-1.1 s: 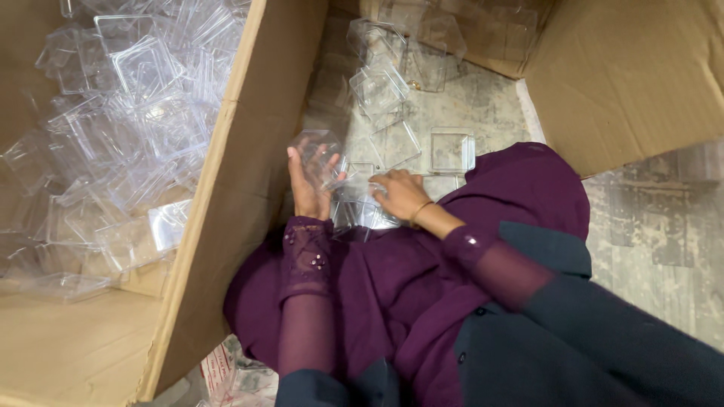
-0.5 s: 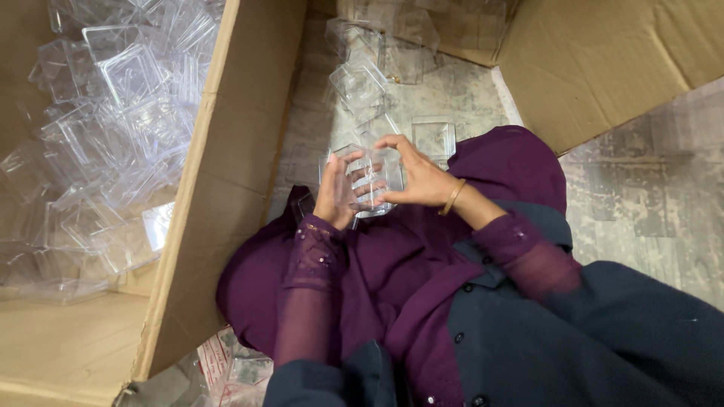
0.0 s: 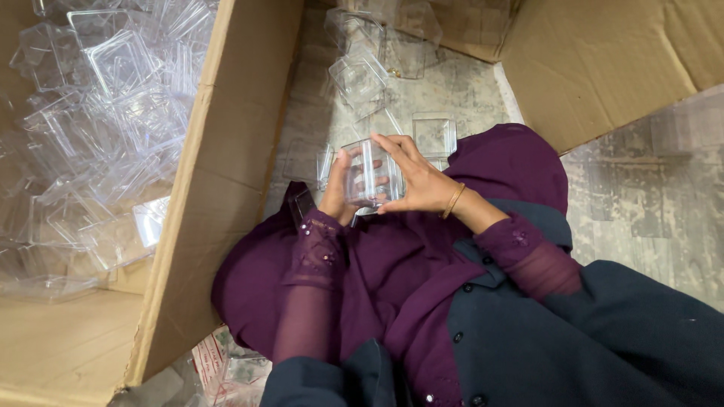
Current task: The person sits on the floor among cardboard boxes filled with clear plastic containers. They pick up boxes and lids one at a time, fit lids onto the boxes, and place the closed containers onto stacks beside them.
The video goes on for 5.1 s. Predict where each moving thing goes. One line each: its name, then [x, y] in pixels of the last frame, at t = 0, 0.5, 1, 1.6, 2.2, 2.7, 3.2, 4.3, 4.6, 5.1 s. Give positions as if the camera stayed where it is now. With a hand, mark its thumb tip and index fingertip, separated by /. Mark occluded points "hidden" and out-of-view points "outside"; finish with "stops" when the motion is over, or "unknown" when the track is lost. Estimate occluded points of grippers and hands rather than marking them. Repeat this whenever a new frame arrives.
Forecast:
clear plastic box: [363, 174] [366, 183] [616, 189] [600, 190] stops
clear plastic lid: [382, 172] [380, 181] [619, 186] [601, 187] stops
clear square plastic box: [434, 138] [434, 138] [434, 138] [434, 138] [355, 169] [339, 160] [352, 164] [369, 167] [369, 167] [374, 174]
clear square plastic lid: [379, 125] [379, 125] [379, 125] [379, 125] [379, 125] [375, 127] [381, 162] [384, 161] [384, 162] [386, 170]
left hand: [340, 151]/[366, 148] [343, 154]/[370, 156] [326, 149]/[330, 142] [329, 153]/[332, 146] [354, 154]/[334, 129] [338, 147]/[319, 126] [347, 151]/[347, 132] [393, 195]/[352, 115] [395, 194]/[352, 115] [382, 171]/[379, 137]
right hand: [381, 214]/[372, 134] [377, 221]/[369, 141] [595, 209]/[659, 162] [467, 166]/[465, 150] [372, 165]/[365, 166] [384, 119]/[387, 101] [386, 166]/[386, 146] [393, 197]/[380, 131] [394, 198]/[381, 133] [393, 192]/[381, 136]

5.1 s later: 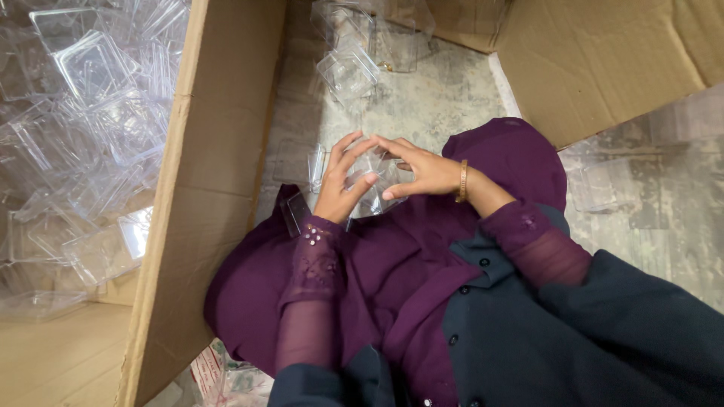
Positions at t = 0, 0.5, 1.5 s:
clear square plastic box: [369, 177] [379, 179] [612, 178]
clear square plastic lid: [381, 174] [391, 176] [620, 175]
left hand: [377, 178]/[373, 141] [362, 172]/[353, 134] [331, 161]/[327, 146]
right hand: [389, 196]/[375, 138] [394, 205]/[390, 144] [599, 193]/[654, 165]

